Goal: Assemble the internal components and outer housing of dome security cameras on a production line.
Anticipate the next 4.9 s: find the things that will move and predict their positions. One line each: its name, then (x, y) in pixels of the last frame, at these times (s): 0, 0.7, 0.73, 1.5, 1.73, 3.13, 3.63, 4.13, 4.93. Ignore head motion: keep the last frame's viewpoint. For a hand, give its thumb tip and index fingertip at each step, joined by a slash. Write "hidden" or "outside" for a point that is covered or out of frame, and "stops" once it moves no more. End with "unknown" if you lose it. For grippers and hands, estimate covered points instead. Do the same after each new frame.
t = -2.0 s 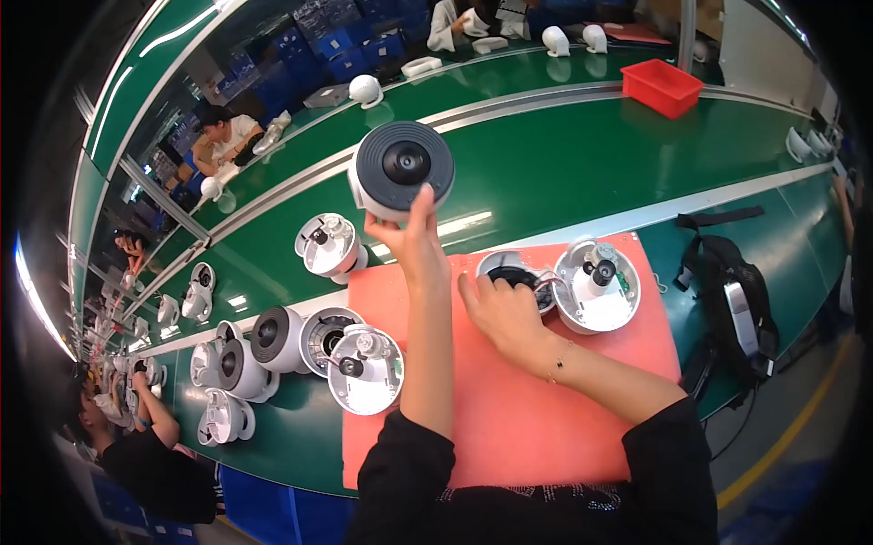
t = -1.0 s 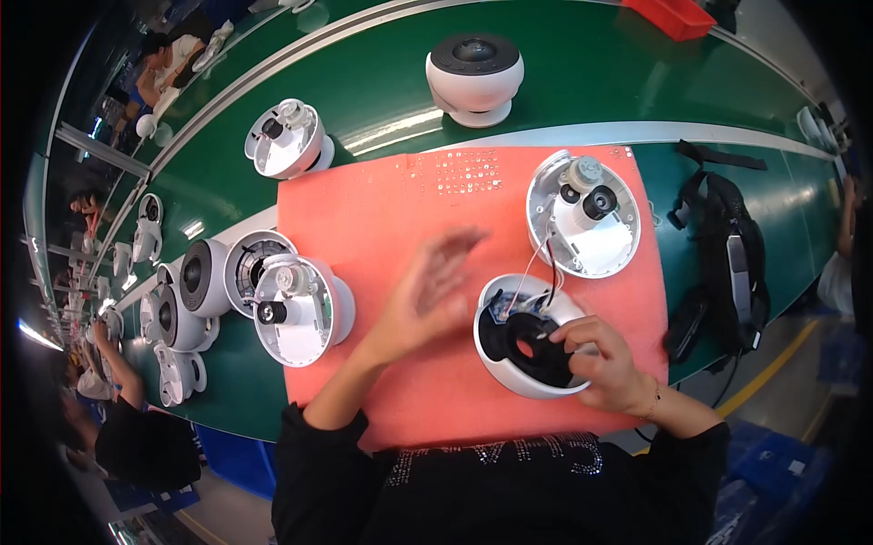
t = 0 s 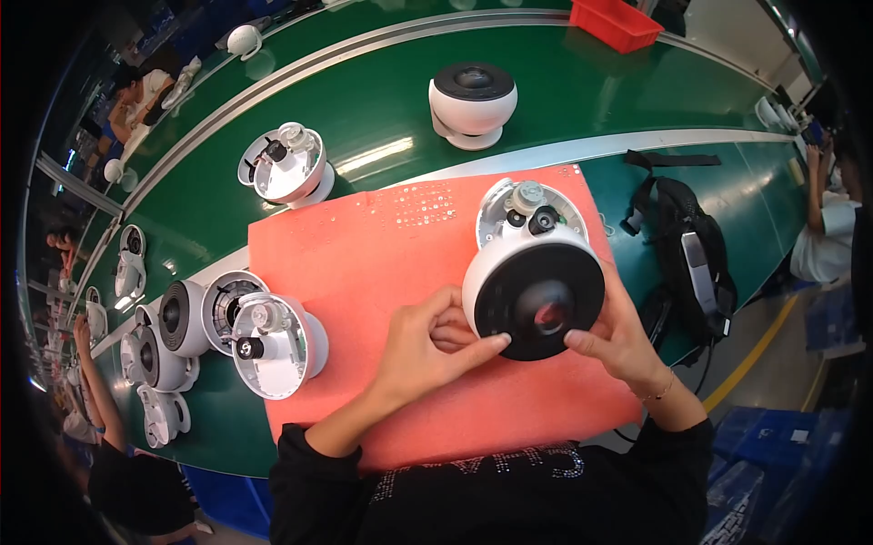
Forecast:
white dome camera with black face: (533, 272) (542, 285) (541, 297) (514, 339) (511, 335) (499, 351) (455, 295) (309, 205) (276, 151)
left hand: (499, 337)/(487, 312) (498, 298)/(482, 230) (494, 312)/(483, 243) (445, 374)/(448, 355) (489, 389)/(471, 321) (483, 371)/(478, 305) (453, 343)/(394, 225) (296, 285)/(299, 207) (359, 229)/(378, 212)
right hand: (569, 334)/(573, 254) (623, 324)/(605, 263) (622, 341)/(602, 282) (561, 345)/(552, 295) (560, 348)/(557, 298) (525, 330)/(517, 293) (455, 310)/(481, 201) (358, 297)/(363, 126) (414, 109)/(430, 121)

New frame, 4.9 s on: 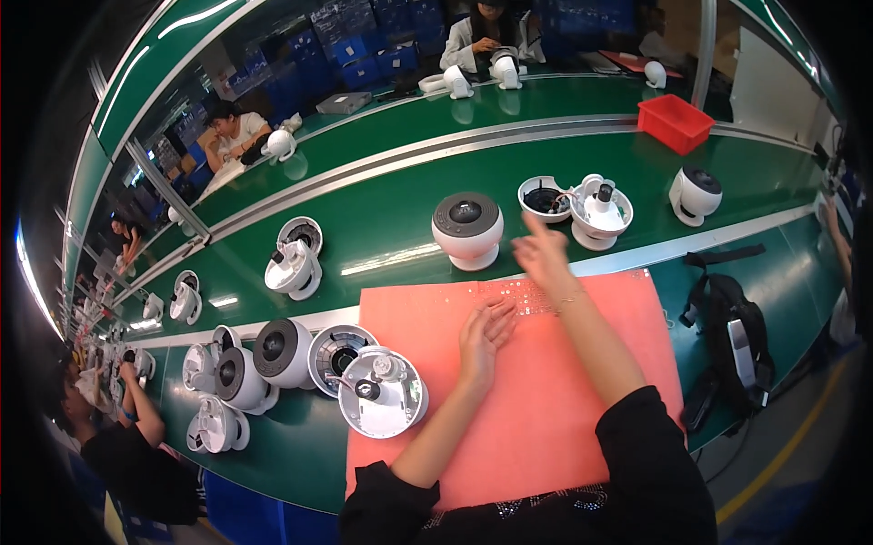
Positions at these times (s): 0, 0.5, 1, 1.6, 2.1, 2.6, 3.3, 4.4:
white dome camera with black face: (595, 211) (632, 183) (592, 314) (550, 393) (557, 394) (559, 400) (558, 384) (548, 384)
left hand: (483, 309)/(497, 298) (489, 309)/(519, 297) (489, 373)/(540, 364) (445, 450)/(490, 435) (501, 455)/(520, 415) (506, 436)/(524, 410) (502, 422)/(507, 409) (529, 409)/(487, 408)
right hand: (528, 216)/(534, 227) (662, 193)/(642, 187) (642, 291)/(611, 294) (574, 459)/(589, 399) (611, 471)/(590, 416) (609, 433)/(580, 375) (593, 371)/(574, 343) (573, 408)/(545, 388)

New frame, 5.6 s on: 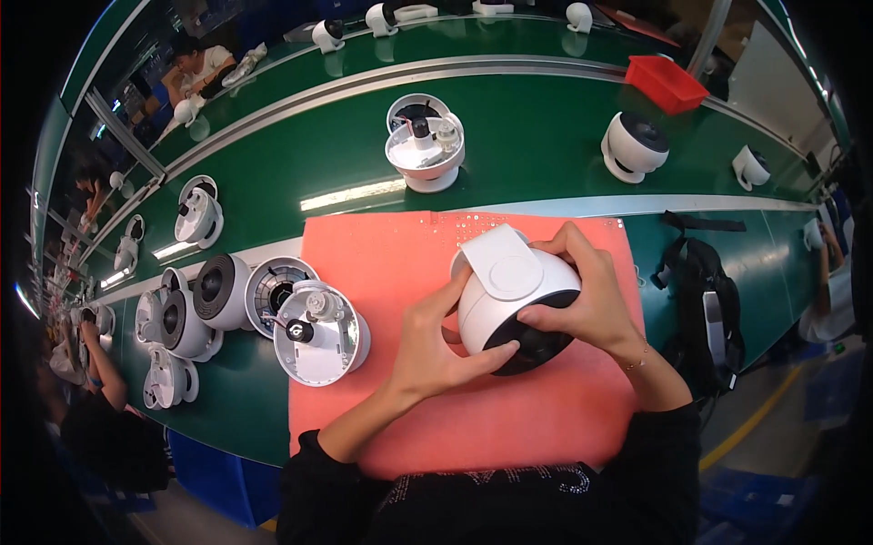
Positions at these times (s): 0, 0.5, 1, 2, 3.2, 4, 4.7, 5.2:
white dome camera with black face: (516, 300) (526, 288) (498, 175) (477, 174) (551, 213) (503, 200) (530, 228) (558, 323)
white dome camera with black face: (424, 144) (424, 144) (424, 144) (424, 144) (424, 144) (424, 144) (648, 234) (639, 240)
left hand: (511, 350)/(480, 258) (516, 334)/(485, 249) (455, 212)/(458, 175) (413, 206)/(445, 176) (580, 250)/(508, 167) (478, 196)/(465, 185) (514, 220)/(481, 217) (549, 346)/(513, 311)
right hand: (513, 327)/(540, 254) (513, 322)/(529, 213) (532, 228)/(548, 128) (510, 206)/(532, 137) (603, 172)/(573, 173) (597, 160)/(589, 174) (669, 271)/(653, 268) (566, 384)/(566, 260)

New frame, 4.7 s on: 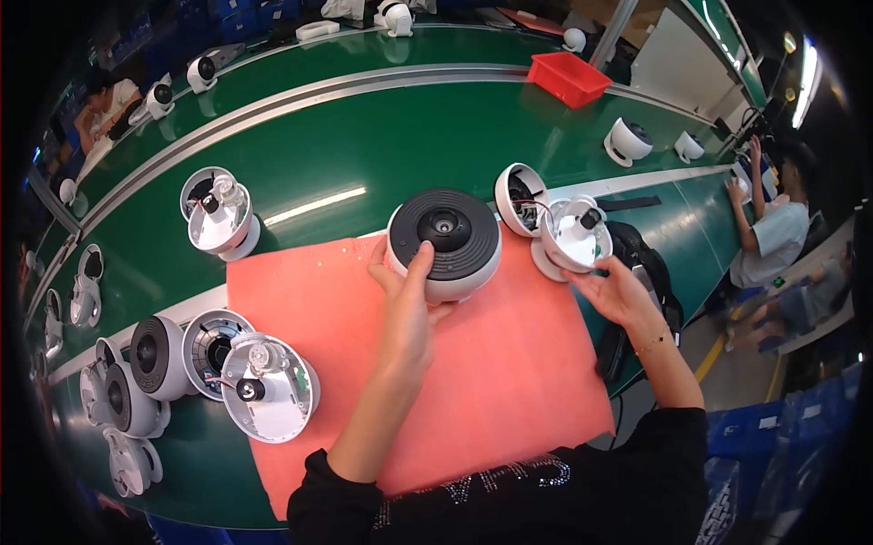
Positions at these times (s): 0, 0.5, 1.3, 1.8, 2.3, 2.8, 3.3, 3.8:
white dome camera with black face: (443, 245) (488, 339) (488, 347) (476, 353) (488, 354) (490, 350) (478, 353) (475, 345)
left hand: (425, 242)/(390, 240) (484, 365)/(439, 331) (466, 411)/(465, 385) (479, 401)/(434, 389) (480, 387)/(436, 403) (475, 385)/(426, 395) (471, 381)/(422, 394) (489, 385)/(440, 319)
right hand: (594, 259)/(576, 257) (510, 395)/(486, 276) (522, 402)/(516, 274) (505, 409)/(476, 313) (516, 313)/(518, 302) (500, 299)/(533, 306) (511, 387)/(490, 325) (496, 339)/(484, 293)

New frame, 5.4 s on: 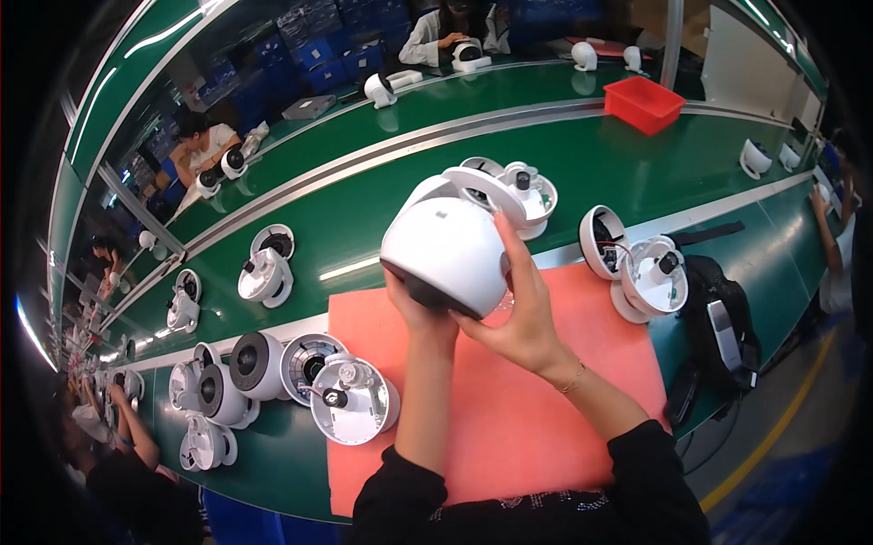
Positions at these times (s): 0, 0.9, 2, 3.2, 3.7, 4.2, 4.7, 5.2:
white dome camera with black face: (450, 249) (489, 265) (477, 232) (463, 235) (489, 243) (503, 276) (376, 310) (380, 312)
white dome camera with black face: (521, 196) (521, 196) (521, 196) (521, 196) (626, 174) (605, 159) (555, 264) (542, 345)
left hand: (381, 253)/(419, 219) (429, 253)/(460, 245) (455, 238)/(455, 226) (424, 241)/(452, 236) (451, 244)/(462, 244) (457, 255)/(483, 268) (366, 320)/(352, 327) (489, 398)/(534, 388)
right hand: (461, 316)/(502, 215) (483, 297)/(517, 237) (498, 183)/(502, 186) (519, 221)/(518, 198) (642, 176)/(645, 178) (640, 167)/(631, 143) (617, 248)/(585, 207) (607, 316)/(570, 269)

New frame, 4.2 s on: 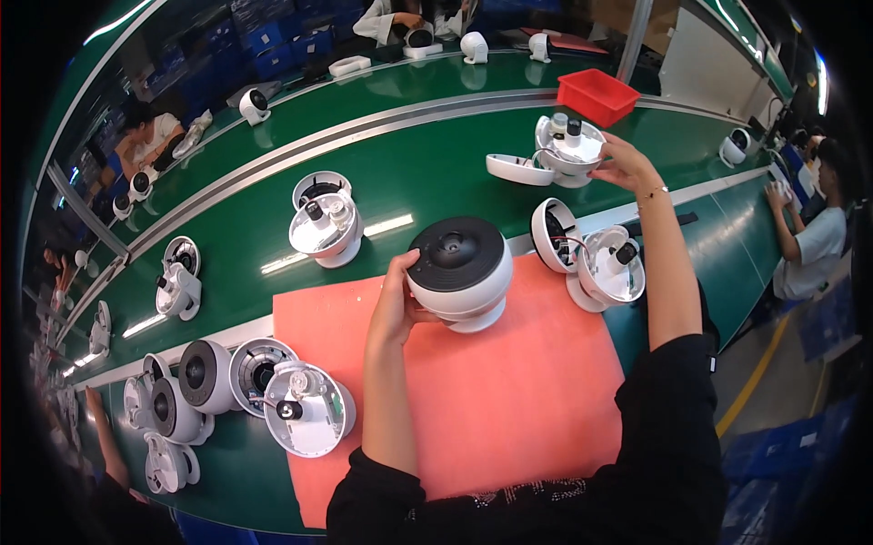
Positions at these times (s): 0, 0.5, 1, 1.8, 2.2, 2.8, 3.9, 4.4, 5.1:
white dome camera with black face: (460, 271) (324, 312) stops
white dome camera with black face: (565, 149) (517, 260) (505, 349) (483, 409) (492, 401) (490, 389) (488, 391) (484, 393) (455, 381)
left hand: (408, 248)/(435, 261) (314, 323)/(299, 328) (448, 397)/(496, 385) (506, 524)/(426, 435) (491, 467)/(490, 428) (470, 438)/(453, 420) (490, 433)/(446, 441) (494, 428)/(447, 441) (482, 411)/(419, 335)
right hand: (600, 158)/(590, 134) (580, 241)/(546, 198) (571, 311)/(530, 262) (515, 535)/(505, 502) (593, 449)/(550, 421) (538, 371)/(507, 341) (526, 406)/(497, 386) (519, 422)/(475, 387) (479, 374)/(469, 315)

